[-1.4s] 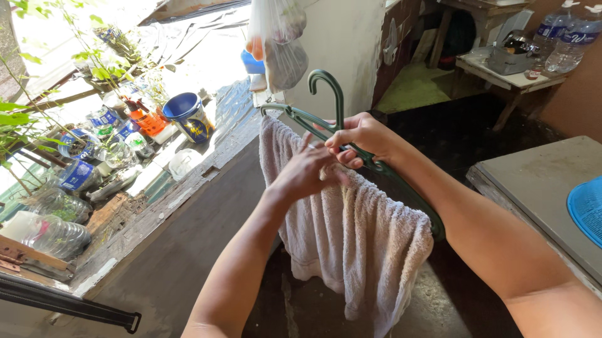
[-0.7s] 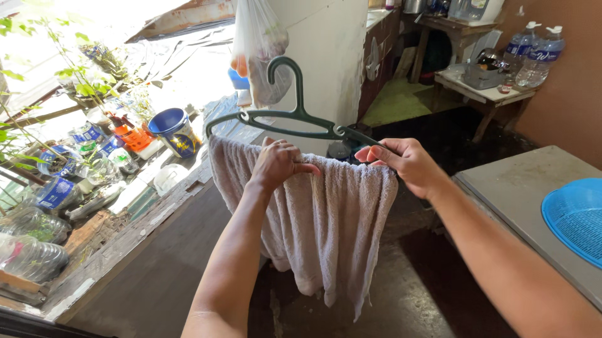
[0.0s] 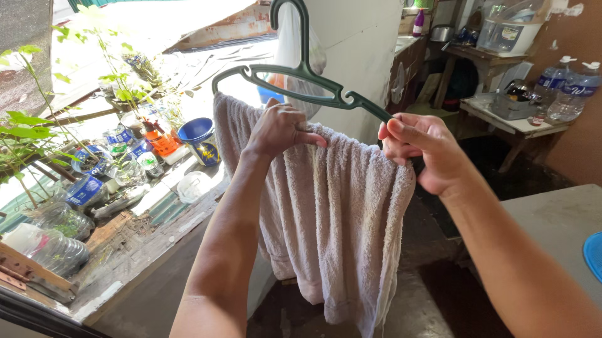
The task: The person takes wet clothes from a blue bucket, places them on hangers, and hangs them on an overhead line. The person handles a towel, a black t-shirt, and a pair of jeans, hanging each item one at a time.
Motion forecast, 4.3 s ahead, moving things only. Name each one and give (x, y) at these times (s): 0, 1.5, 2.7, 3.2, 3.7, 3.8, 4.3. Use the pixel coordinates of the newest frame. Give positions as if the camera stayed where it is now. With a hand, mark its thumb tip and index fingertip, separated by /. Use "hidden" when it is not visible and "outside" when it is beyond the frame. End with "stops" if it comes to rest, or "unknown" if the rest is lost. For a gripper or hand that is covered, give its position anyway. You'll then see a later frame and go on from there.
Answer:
pale pinkish-grey towel: (320, 211) (258, 95) (221, 55) (235, 55) (232, 47) (230, 46) (217, 14)
dark green plastic hanger: (303, 83) outside hidden outside outside outside outside
left hand: (322, 147)/(296, 132) (233, 74)/(247, 78) (222, 53)/(184, 33) (256, 84)/(216, 66) (231, 53)/(213, 45) (223, 41)/(207, 35) outside
right hand: (392, 125)/(389, 140) outside outside outside outside outside outside

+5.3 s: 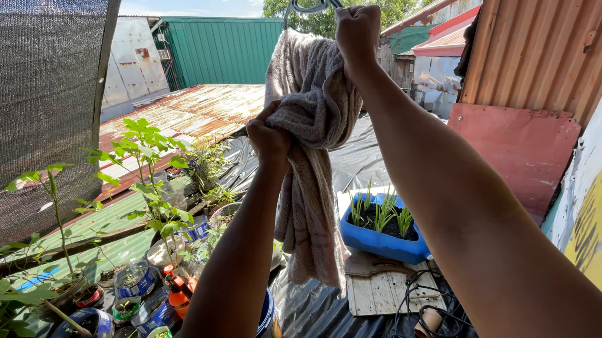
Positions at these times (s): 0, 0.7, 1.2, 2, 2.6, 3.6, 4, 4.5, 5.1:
pale pinkish-grey towel: (312, 146) (310, 155) (326, 170) (327, 159) (296, 184) (312, 162) (300, 165) (299, 178) (299, 178)
dark green plastic hanger: (310, 6) (365, 55) (226, 55) (221, 48) (221, 48) hidden hidden hidden hidden
left hand: (287, 117)/(279, 102) (320, 208)/(297, 178) (280, 199)/(238, 181) (288, 156)/(271, 155) (249, 86)/(238, 82) (271, 182)/(257, 164) (259, 232)/(245, 228) (217, 264)/(198, 249) outside/(262, 301)
right hand: (341, 12)/(344, 28) (348, 65)/(358, 65) (391, 117)/(413, 69) (348, 119)/(348, 83) (249, 52)/(266, 24) (274, 151)/(280, 151) (273, 214)/(282, 188) (306, 256)/(295, 201) outside/(360, 330)

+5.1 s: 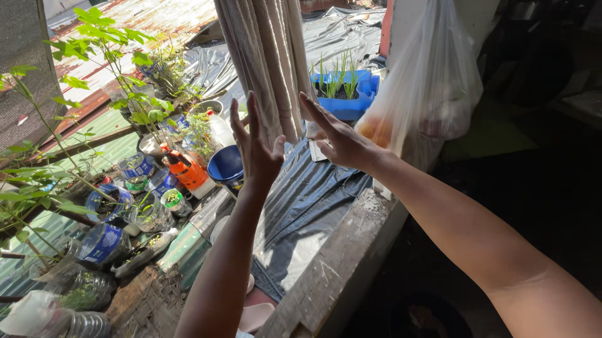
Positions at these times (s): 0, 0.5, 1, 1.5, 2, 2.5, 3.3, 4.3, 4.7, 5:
black t-shirt with pale hem: hidden hidden outside outside (419, 330) (420, 332) (456, 307) (509, 315) (512, 321) (506, 324)
left hand: (282, 138)/(250, 94) (392, 200)/(416, 164) (486, 315)/(524, 287) (419, 337)/(420, 316) outside outside/(419, 336) (459, 274)/(460, 270) (474, 247)/(471, 245) (537, 281)/(513, 248) (451, 276)/(440, 257)
right hand: (318, 144)/(306, 93) (426, 209)/(430, 161) (527, 298)/(549, 256) outside/(498, 314) outside/(461, 330) outside outside/(461, 320) (562, 270)/(557, 260) (551, 273)/(547, 255) outside

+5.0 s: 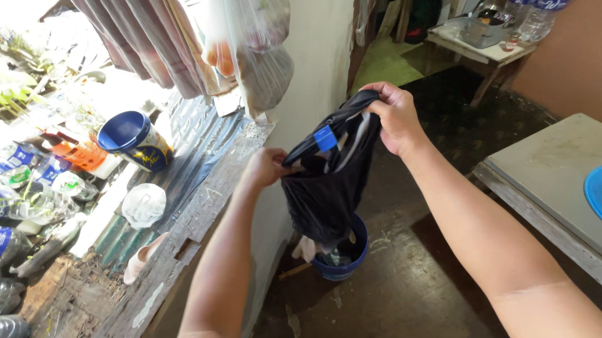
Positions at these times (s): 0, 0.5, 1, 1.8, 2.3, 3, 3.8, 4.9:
black t-shirt with pale hem: (327, 183) (329, 184) (305, 187) (310, 198) (294, 185) (293, 204) (297, 166) (343, 174)
black plastic hanger: hidden hidden outside outside (308, 8) (331, 69) (307, 86) (313, 85)
left hand: (295, 166)/(287, 156) (293, 131)/(286, 135) (325, 85)/(307, 102) (305, 88)/(293, 82) (285, 65)/(289, 69) (287, 104)/(277, 117) (160, 28)/(180, 40) (282, 116)/(273, 114)
right hand: (360, 105)/(358, 92) (358, 80)/(364, 81) outside outside (317, 128)/(311, 108) (355, 54)/(336, 45) (329, 70)/(326, 72) (302, 74)/(311, 76)

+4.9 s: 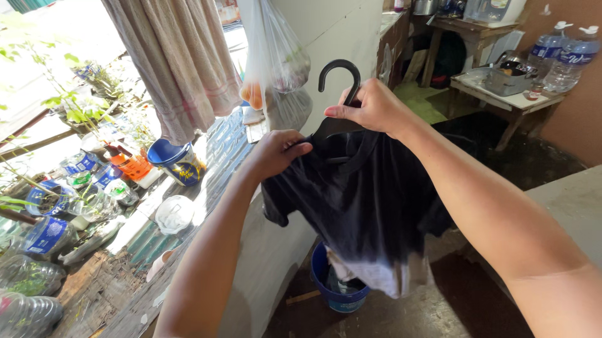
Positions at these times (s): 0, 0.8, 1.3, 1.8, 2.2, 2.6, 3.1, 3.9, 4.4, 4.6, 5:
black t-shirt with pale hem: (357, 202) (302, 185) (312, 178) (328, 189) (322, 181) (326, 183) (310, 187) (317, 186) (320, 179) (315, 180) (301, 170)
black plastic hanger: (339, 122) (282, 99) (270, 85) (329, 84) (334, 68) (306, 78) (284, 82) (323, 70) (294, 83) (284, 79) (268, 58)
left hand: (310, 144)/(303, 142) (244, 126)/(242, 117) (229, 115)/(224, 105) (219, 98)/(224, 93) (221, 136)/(212, 122) (265, 111)/(257, 103) (247, 112)/(241, 97) (232, 149)/(215, 140) (272, 107)/(259, 97) (262, 105)/(249, 96) (239, 102)/(192, 81)
right hand: (330, 113)/(339, 115) (363, 107)/(358, 99) (386, 90)/(386, 87) (357, 99)/(370, 91) (367, 84)/(378, 73) (354, 92)/(361, 77) (372, 95)/(367, 93) (368, 90)/(384, 79) (351, 105)/(364, 90) (369, 107)/(371, 100) (366, 87)/(365, 84)

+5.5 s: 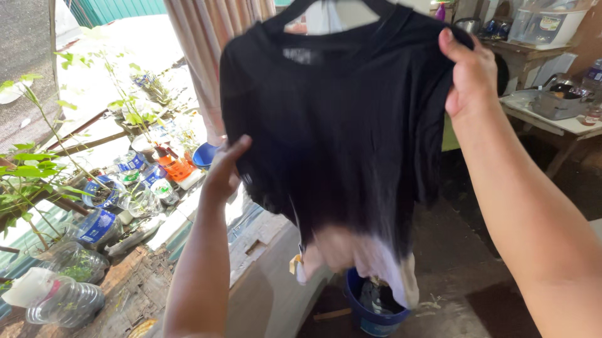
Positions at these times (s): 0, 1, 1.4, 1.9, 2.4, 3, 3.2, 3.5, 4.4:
black t-shirt with pale hem: (334, 141) (229, 76) (243, 67) (233, 71) (190, 60) (204, 37) (186, 9) outside (186, 22)
black plastic hanger: (325, 3) outside outside outside outside outside outside outside outside
left hand: (254, 149)/(257, 145) (189, 50)/(179, 43) (199, 37)/(201, 31) (195, 37)/(195, 31) (148, 42)/(146, 38) (182, 63)/(161, 44) (174, 29)/(157, 2) outside (142, 48)/(130, 27)
right hand: (441, 35)/(444, 27) outside outside outside outside outside outside outside outside

